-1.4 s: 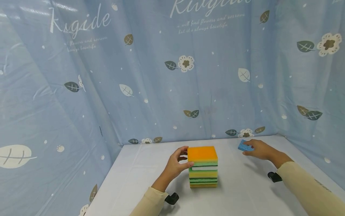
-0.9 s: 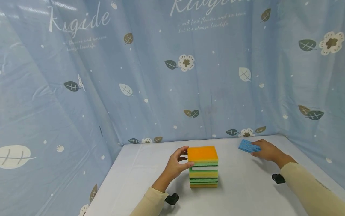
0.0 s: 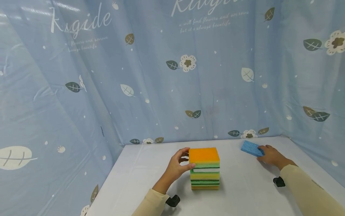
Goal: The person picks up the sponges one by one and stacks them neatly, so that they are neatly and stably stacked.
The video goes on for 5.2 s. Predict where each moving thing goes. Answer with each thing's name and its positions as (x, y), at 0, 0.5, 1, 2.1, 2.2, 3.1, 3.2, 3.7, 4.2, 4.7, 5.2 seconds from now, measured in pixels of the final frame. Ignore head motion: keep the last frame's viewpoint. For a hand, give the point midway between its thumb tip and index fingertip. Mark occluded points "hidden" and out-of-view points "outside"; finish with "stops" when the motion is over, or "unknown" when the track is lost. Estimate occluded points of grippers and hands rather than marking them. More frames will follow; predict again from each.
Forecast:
blue sponge: (252, 149) (252, 148) (250, 147) (237, 141) (236, 141) (220, 138) (218, 139) (210, 144) (205, 148) stops
right hand: (261, 155) (261, 154) (256, 151) (242, 145) (241, 144) (225, 141) (222, 142) (215, 147) (209, 151) (206, 153) (206, 153)

